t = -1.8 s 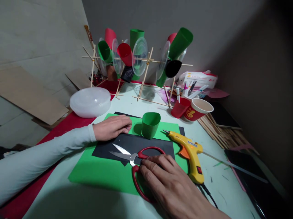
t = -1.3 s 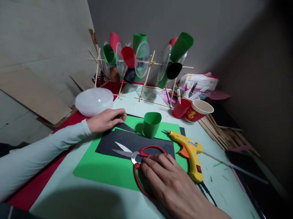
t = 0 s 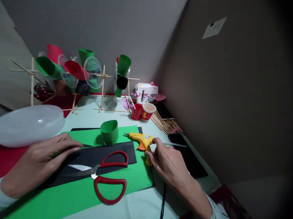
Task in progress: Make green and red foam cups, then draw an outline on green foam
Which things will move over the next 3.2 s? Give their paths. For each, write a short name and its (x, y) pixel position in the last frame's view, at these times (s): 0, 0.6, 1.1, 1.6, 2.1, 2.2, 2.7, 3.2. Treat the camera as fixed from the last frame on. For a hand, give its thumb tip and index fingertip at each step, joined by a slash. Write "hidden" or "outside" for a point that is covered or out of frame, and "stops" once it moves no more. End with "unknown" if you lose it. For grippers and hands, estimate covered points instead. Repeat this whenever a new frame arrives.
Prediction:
green foam cup ring: (109, 132) (109, 132) (109, 132) (109, 133) (90, 115) (88, 111) (97, 119) (91, 121)
red-handled scissors: (97, 173) (97, 173) (97, 173) (96, 173) (95, 176) (93, 183) outside outside
yellow hot glue gun: (144, 141) (148, 139) (153, 135) (155, 137) stops
left hand: (73, 148)/(81, 148) (76, 152)/(83, 149) (69, 142)/(67, 148) (107, 138)/(110, 138) (89, 114)/(87, 116) (88, 111)/(85, 111) (97, 120)/(98, 116) (80, 161)/(86, 151)
right hand: (148, 150)/(151, 148) (151, 147)/(152, 138) (155, 139)/(156, 137) (117, 157)/(117, 157) (103, 192)/(101, 170) (102, 195)/(99, 174) outside/(85, 213) (111, 173)/(110, 154)

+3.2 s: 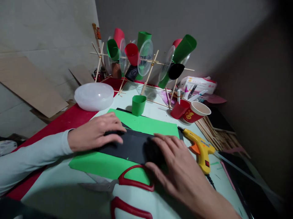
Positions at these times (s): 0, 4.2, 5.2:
small green foam square: hidden (216, 111) (207, 114)
black foam strip: (132, 147) (139, 136) (151, 151)
left hand: (123, 138)/(128, 131) (153, 148)/(158, 137) (186, 120)/(181, 123)
right hand: (147, 163)/(149, 143) (227, 113)/(236, 113) (218, 113)/(228, 115)

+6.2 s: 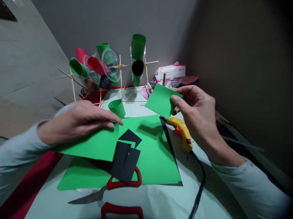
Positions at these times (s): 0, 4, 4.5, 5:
small green foam square: (163, 100) (147, 124) (151, 122) (146, 123)
long green foam strip: (92, 145) (70, 150) (111, 142) (98, 143)
black foam strip: (117, 163) (107, 121) (140, 143) (140, 143)
green foam offcut strip: (128, 144) (120, 136) (141, 160) (141, 158)
left hand: (115, 127)/(121, 123) (97, 130)/(104, 128) (126, 148)/(132, 130) (127, 156)/(131, 137)
right hand: (170, 97)/(173, 94) (151, 130)/(150, 131) (150, 130)/(151, 129) (151, 130)/(152, 128)

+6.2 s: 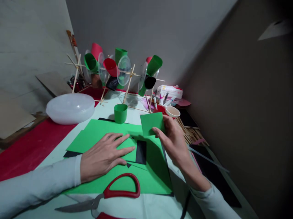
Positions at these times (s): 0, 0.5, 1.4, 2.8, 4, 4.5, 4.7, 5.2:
green foam cup ring: (120, 113) (120, 113) (120, 113) (120, 113) (156, 148) (161, 164) stops
small green foam square: (152, 123) (138, 145) (161, 133) (149, 169) (149, 179) stops
left hand: (125, 159)/(135, 149) (121, 144)/(123, 139) (124, 150)/(126, 138) (116, 151)/(135, 151) (144, 154)/(153, 153) (156, 175)/(154, 180) (155, 172)/(154, 179) (154, 171)/(157, 176)
right hand: (153, 129)/(154, 120) (137, 147)/(140, 132) (162, 132)/(165, 123) (162, 171)/(155, 178) (194, 144)/(189, 140) (193, 147)/(184, 143) (190, 148)/(183, 142) (180, 162)/(164, 156)

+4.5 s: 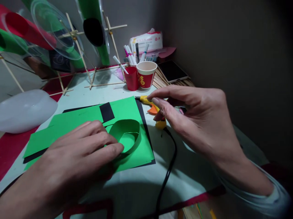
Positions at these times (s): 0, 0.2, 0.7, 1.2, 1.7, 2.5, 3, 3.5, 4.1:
green foam cup ring: (125, 137) (124, 136) (124, 136) (114, 138) (125, 134) (121, 130) (115, 129) (110, 129) (115, 131)
left hand: (111, 154)/(118, 158) (110, 151)/(116, 158) (112, 149)/(122, 153) (89, 141)/(98, 123) (97, 151)/(112, 151) unknown
right hand: (159, 100)/(147, 100) (157, 103)/(146, 99) (145, 127)/(122, 127) (132, 145)/(117, 124) (137, 146)/(138, 148) (132, 140)/(129, 142) (120, 141)/(112, 132) (126, 134)/(114, 103) (135, 133)/(121, 128)

